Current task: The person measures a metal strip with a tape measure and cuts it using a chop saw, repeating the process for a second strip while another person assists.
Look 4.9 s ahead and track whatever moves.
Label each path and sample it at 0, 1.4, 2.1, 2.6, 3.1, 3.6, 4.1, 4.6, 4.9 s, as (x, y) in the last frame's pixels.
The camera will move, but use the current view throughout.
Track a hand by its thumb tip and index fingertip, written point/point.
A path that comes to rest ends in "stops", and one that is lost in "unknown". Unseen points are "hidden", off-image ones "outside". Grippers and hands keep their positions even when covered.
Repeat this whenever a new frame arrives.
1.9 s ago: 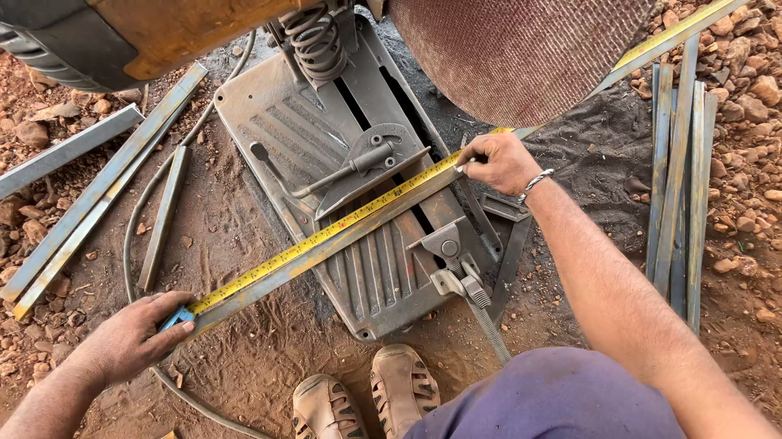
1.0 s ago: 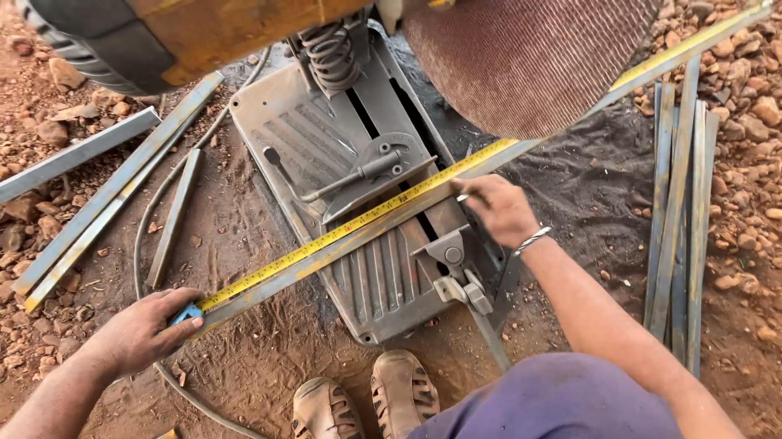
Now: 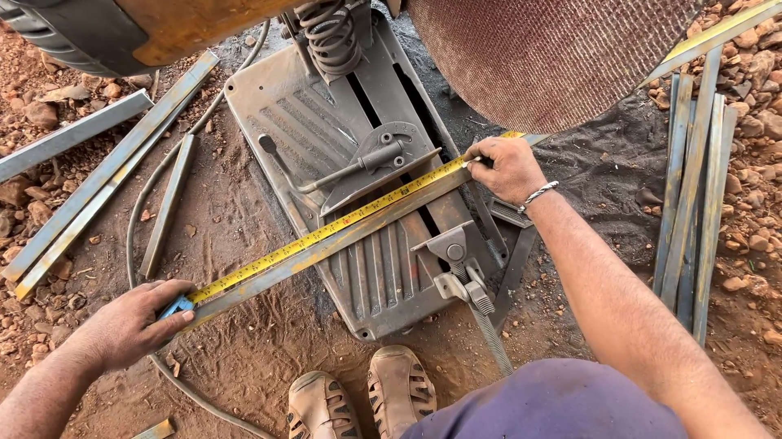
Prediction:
blue tape measure with yellow blade: (176, 307) (177, 306) (169, 326) (153, 364) (217, 382) (250, 383) (249, 360) stops
small white chalk piece: (468, 163) (469, 165) (524, 132) (544, 116) (373, 288) (369, 315) (375, 284) stops
long square steel tube: (364, 227) (365, 227) (355, 225) (355, 225) (355, 225) (355, 225) (349, 220) (345, 212) (343, 205)
left hand: (192, 311)/(191, 285) (194, 311)/(192, 286) (182, 331)/(195, 302) (164, 369)/(193, 334) (223, 391)/(254, 357) (266, 389)/(261, 343) (226, 298)/(203, 298) (226, 285)/(202, 280) (321, 238)/(290, 236)
right hand: (472, 165)/(469, 157) (470, 167)/(469, 160) (538, 125)/(541, 120) (551, 122)/(556, 119) (394, 292)/(384, 289) (373, 322)/(368, 314) (478, 155)/(503, 121) (472, 153)/(493, 115) (485, 155)/(496, 116)

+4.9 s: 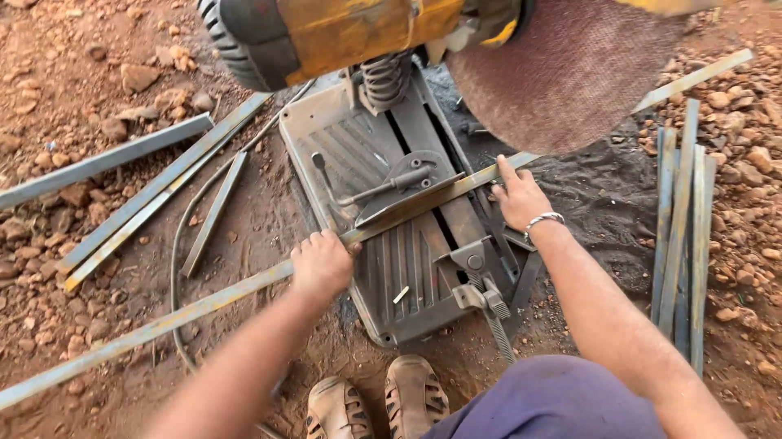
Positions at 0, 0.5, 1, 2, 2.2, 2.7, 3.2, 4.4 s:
long square steel tube: (367, 229) (353, 225) (353, 220) (251, 249) stops
yellow chop saw: (428, 37) (438, 21) (455, 73) (470, 128) (467, 130) (457, 121) stops
left hand: (357, 251)/(328, 248) (356, 239)/(336, 237) (359, 240)/(339, 236) (325, 214)/(330, 204) (314, 218)/(311, 208) (323, 215)/(318, 209) (330, 216)/(321, 212) (322, 227)/(318, 223)
right hand: (498, 188)/(507, 156) outside/(729, 1) (436, 96)/(443, 69) (423, 247)/(463, 227) (426, 249)/(463, 230) (418, 226)/(447, 223) (415, 242)/(449, 230) (413, 234)/(442, 216)

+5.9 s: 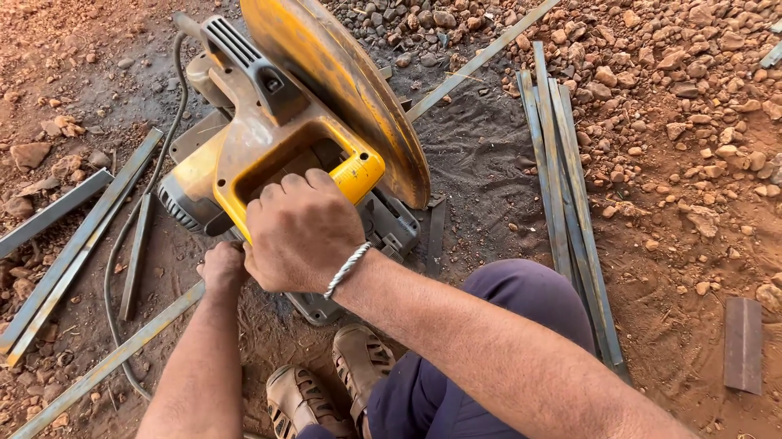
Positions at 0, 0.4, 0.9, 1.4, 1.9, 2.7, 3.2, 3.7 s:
long square steel tube: (193, 295) (153, 339) (174, 313) (178, 308) (174, 311) (179, 309) (184, 300) (185, 309)
left hand: (252, 248)/(246, 251) (250, 259)/(242, 262) (242, 258)/(230, 257) (240, 256)/(231, 259) (247, 258)/(234, 255) (239, 256)/(230, 258) (244, 251)/(239, 248) (243, 257)/(238, 260)
right hand: (260, 240)/(278, 229) (257, 256)/(280, 242) (251, 250)/(276, 235) stops

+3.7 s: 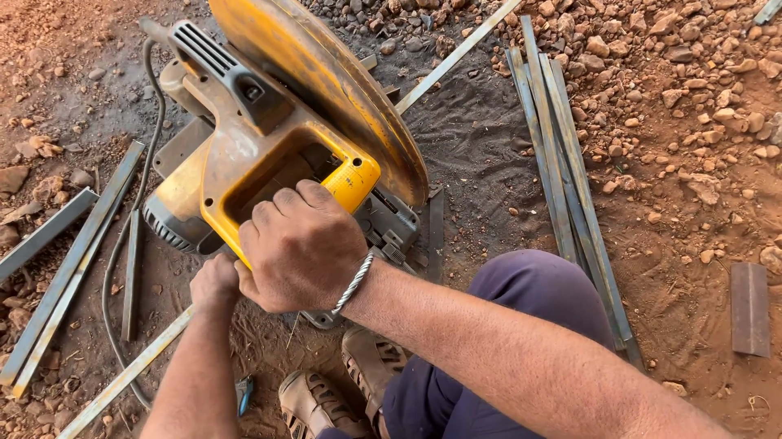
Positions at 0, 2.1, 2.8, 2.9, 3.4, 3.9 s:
long square steel tube: (181, 323) outside outside outside (207, 326) (180, 346)
short square steel tube: (458, 55) (458, 55) (458, 55) (458, 55) (425, 112) (547, 182)
yellow chop saw: (286, 132) (186, 46) (168, 45) stops
left hand: (238, 264)/(233, 267) (227, 252)/(211, 257) (274, 355)/(287, 337) (198, 353)/(201, 347) outside (139, 395)/(128, 425)
right hand: (243, 263)/(270, 244) (14, 271)/(12, 242) unknown

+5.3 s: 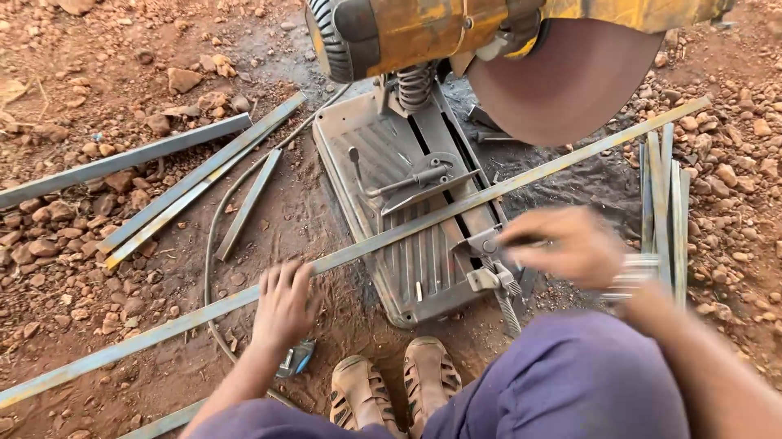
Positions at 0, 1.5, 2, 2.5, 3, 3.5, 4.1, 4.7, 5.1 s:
blue tape measure with yellow blade: (295, 359) (387, 284) (291, 285) (297, 277) (294, 288) (290, 286) (285, 281) (284, 271) (281, 273)
small white chalk piece: (419, 290) hidden hidden hidden hidden hidden hidden (498, 200) (475, 197)
long square steel tube: (360, 249) (424, 222) (424, 222) (424, 222) (424, 222) (424, 222) (424, 222) (383, 241) (379, 243)
left hand: (321, 293)/(308, 267) (403, 299)/(385, 276) (303, 301)/(303, 269) (316, 291)/(312, 277) (319, 296)/(310, 287) (314, 291)/(304, 279) (307, 290)/(296, 277) (293, 276)/(287, 258) (287, 277)/(281, 270)
right hand: (518, 261)/(502, 246) (414, 284)/(413, 274) (732, 195)/(726, 204) (557, 190)/(553, 197) (542, 166)/(532, 174) (540, 166)/(530, 174) (535, 168)/(526, 176) (497, 208)/(494, 195) (478, 203)/(474, 193)

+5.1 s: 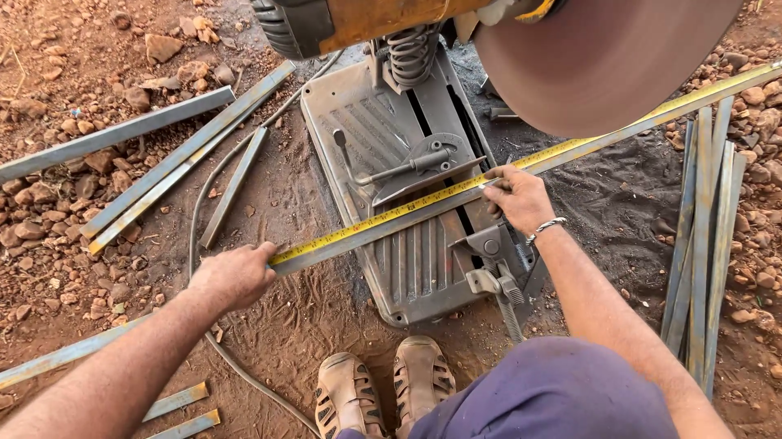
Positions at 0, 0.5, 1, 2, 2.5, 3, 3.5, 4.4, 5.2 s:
blue tape measure with yellow blade: (265, 265) (262, 263) (263, 262) (263, 263) (262, 265) (260, 266) (258, 274) (329, 326) (312, 328)
small white chalk piece: (485, 184) (474, 183) (474, 186) (474, 189) (474, 189) (473, 189) (517, 160) (384, 318) (449, 278)
long square steel tube: (373, 234) (382, 230) (383, 230) (384, 230) (385, 230) (385, 230) (380, 233) (380, 233) (383, 215)
left hand: (270, 270)/(267, 260) (267, 269)/(266, 258) (265, 270)/(264, 259) (264, 268)/(263, 258) (263, 269)/(263, 257) (260, 269)/(260, 259) (264, 279)/(270, 273) (344, 338)/(332, 309) (338, 216)/(329, 227)
right hand: (487, 191)/(484, 179) (476, 188)/(476, 179) (478, 189)/(480, 183) (478, 190)/(478, 186) (476, 191)/(476, 187) (475, 191)/(478, 187) (518, 166)/(514, 163) (392, 313)/(387, 305) (581, 203)/(584, 197)

